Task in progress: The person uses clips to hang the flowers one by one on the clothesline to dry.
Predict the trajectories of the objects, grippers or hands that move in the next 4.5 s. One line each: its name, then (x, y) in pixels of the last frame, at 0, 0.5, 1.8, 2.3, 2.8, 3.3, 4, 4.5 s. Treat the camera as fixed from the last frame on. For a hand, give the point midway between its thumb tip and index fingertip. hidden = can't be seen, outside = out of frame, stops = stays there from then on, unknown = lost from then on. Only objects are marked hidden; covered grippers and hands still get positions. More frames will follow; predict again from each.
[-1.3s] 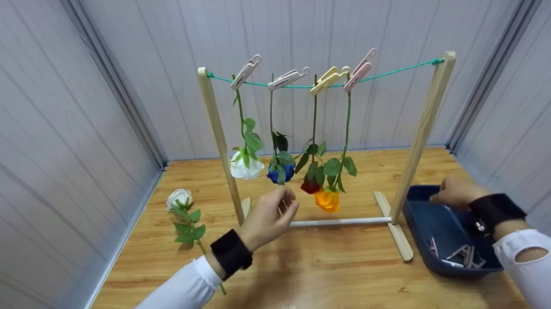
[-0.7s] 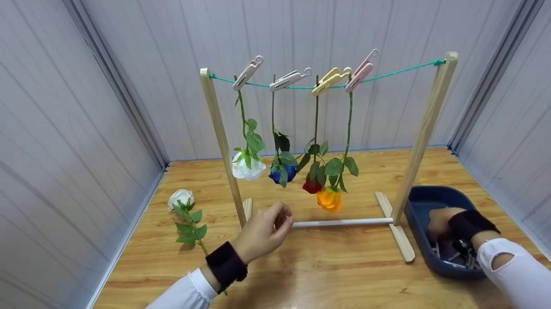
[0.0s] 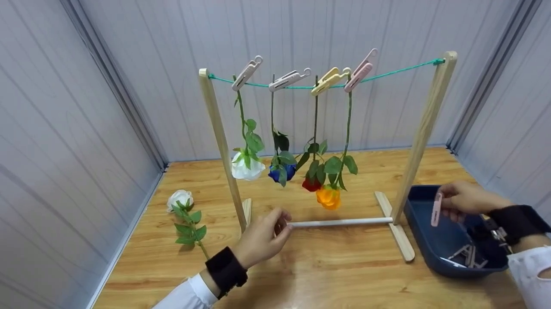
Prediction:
pink clothespin: (437, 209) (411, 220) (336, 234) (328, 242) (323, 246) (341, 225) (349, 227) (348, 231)
left hand: (289, 224) (297, 223) (331, 233) (324, 242) (309, 244) (237, 239) (203, 252) (208, 250)
right hand: (434, 205) (410, 210) (338, 220) (326, 242) (327, 246) (347, 232) (355, 234) (354, 237)

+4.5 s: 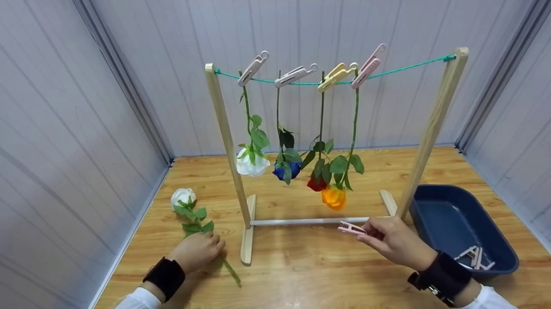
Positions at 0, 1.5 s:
pink clothespin: (352, 229) (376, 192)
white rose with green stem: (199, 227) (252, 210)
left hand: (212, 245) (277, 203)
right hand: (358, 236) (382, 204)

